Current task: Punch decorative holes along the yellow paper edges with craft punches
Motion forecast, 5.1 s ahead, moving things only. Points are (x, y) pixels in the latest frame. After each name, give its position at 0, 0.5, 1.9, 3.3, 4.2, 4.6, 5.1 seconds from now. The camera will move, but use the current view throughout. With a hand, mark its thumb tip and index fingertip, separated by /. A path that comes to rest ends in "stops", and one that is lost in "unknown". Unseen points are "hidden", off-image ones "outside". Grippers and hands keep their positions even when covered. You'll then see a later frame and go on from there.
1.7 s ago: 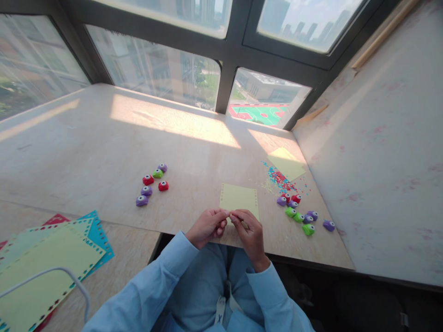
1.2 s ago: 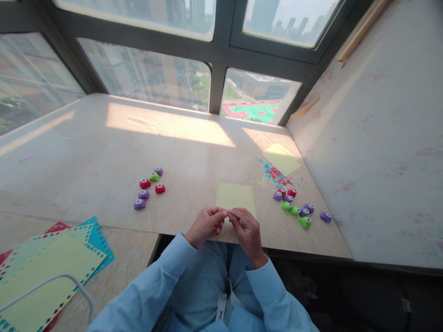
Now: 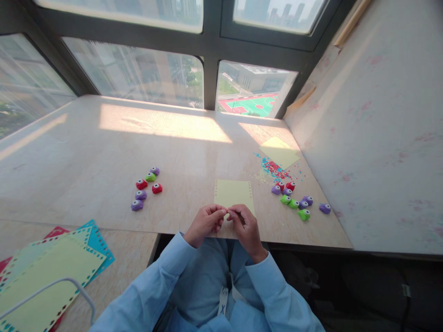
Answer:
right hand: (232, 212)/(228, 212) (231, 214)/(228, 213) (234, 213)/(235, 212) (253, 206)/(253, 208) (265, 185)/(264, 183) (270, 183)/(265, 185) (281, 192)/(282, 186)

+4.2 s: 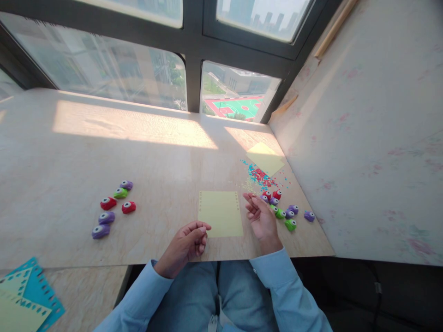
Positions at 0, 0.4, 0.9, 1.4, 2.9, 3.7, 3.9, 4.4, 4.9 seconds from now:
purple craft punch: (264, 198) (264, 198) (264, 198) (256, 205) (244, 210) (244, 209) (243, 209) (242, 209) (239, 217)
left hand: (209, 229)/(209, 230) (209, 229)/(210, 230) (210, 231)/(210, 231) (211, 231)/(211, 231) (227, 226)/(224, 210) stops
right hand: (252, 199)/(251, 195) (258, 196)/(252, 197) (269, 206)/(270, 198) (257, 209)/(257, 204) (245, 212)/(245, 207) (245, 211)/(243, 206) (245, 212)/(243, 206) (244, 211)/(241, 206) (241, 219)/(240, 216)

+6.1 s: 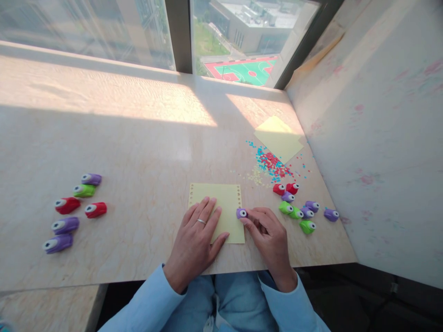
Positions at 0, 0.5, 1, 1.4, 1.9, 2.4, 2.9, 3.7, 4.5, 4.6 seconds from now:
purple craft punch: (242, 213) (241, 212) (242, 213) (240, 214) (240, 213) (241, 214) (241, 217) (256, 205) (220, 246) (215, 245)
left hand: (225, 232)/(222, 210) (225, 233)/(223, 210) (225, 233)/(222, 210) (225, 233)/(222, 210) (225, 233)/(222, 211) (225, 233)/(222, 211) (226, 234)/(222, 212) (226, 233)/(222, 212) (221, 260)/(226, 226) (214, 261)/(220, 223)
right hand: (245, 218)/(243, 213) (245, 218)/(243, 211) (245, 218)/(247, 211) (245, 210)/(247, 211) (241, 209)/(249, 214) (240, 209)/(250, 215) (246, 210)/(252, 214) (259, 208)/(257, 199) (229, 252)/(220, 236) (227, 249)/(218, 232)

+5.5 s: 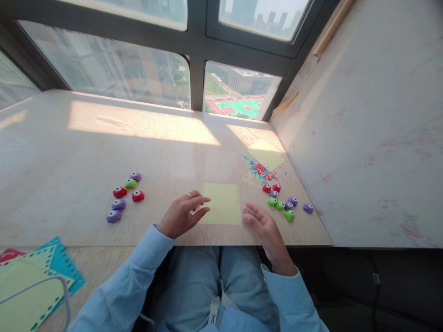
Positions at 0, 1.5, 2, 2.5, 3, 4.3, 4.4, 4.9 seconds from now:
purple craft punch: hidden (194, 202) (194, 201) (195, 202) (195, 202) (198, 201) (198, 201) (203, 203)
left hand: (207, 208)/(211, 201) (220, 221)/(221, 210) (194, 204)/(199, 199) (186, 204)/(200, 200) (187, 204)/(199, 200) (199, 204)/(201, 199) (199, 204)/(201, 199) (205, 207)/(204, 201)
right hand: (246, 214)/(246, 205) (234, 201)/(232, 202) (237, 200)/(233, 201) (238, 202)/(233, 201) (238, 202)/(234, 201) (237, 201)/(233, 201) (237, 202)/(232, 201) (238, 198)/(235, 198)

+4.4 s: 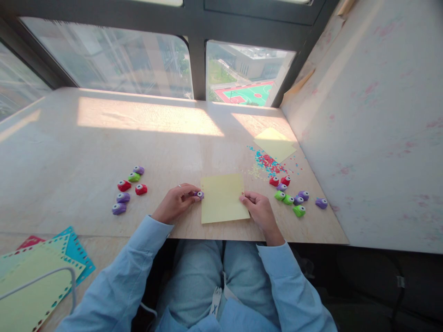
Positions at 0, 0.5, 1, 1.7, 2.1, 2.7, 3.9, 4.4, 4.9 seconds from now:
left hand: (200, 197)/(202, 193) (206, 200)/(206, 194) (204, 193)/(197, 201) (207, 196)/(204, 195) (207, 195)/(203, 196) (203, 188)/(192, 197) (212, 194)/(195, 197) (206, 201)/(201, 192) (215, 180)/(212, 179)
right hand: (240, 196)/(236, 195) (241, 192)/(238, 191) (232, 209)/(227, 199) (232, 208)/(226, 200) (232, 209)/(226, 200) (243, 201)/(239, 190) (248, 199)/(242, 197) stops

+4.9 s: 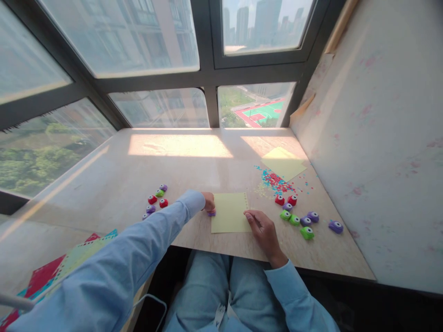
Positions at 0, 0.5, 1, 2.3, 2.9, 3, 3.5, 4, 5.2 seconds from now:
purple craft punch: (211, 212) (211, 213) (211, 208) (161, 215) stops
left hand: (223, 198)/(221, 196) (213, 214)/(208, 209) (212, 213)/(216, 207) (208, 215)/(208, 211) (213, 212)/(214, 216) (213, 211)/(214, 215) (210, 211)/(212, 212) (214, 209)/(215, 211) (214, 210)/(216, 212)

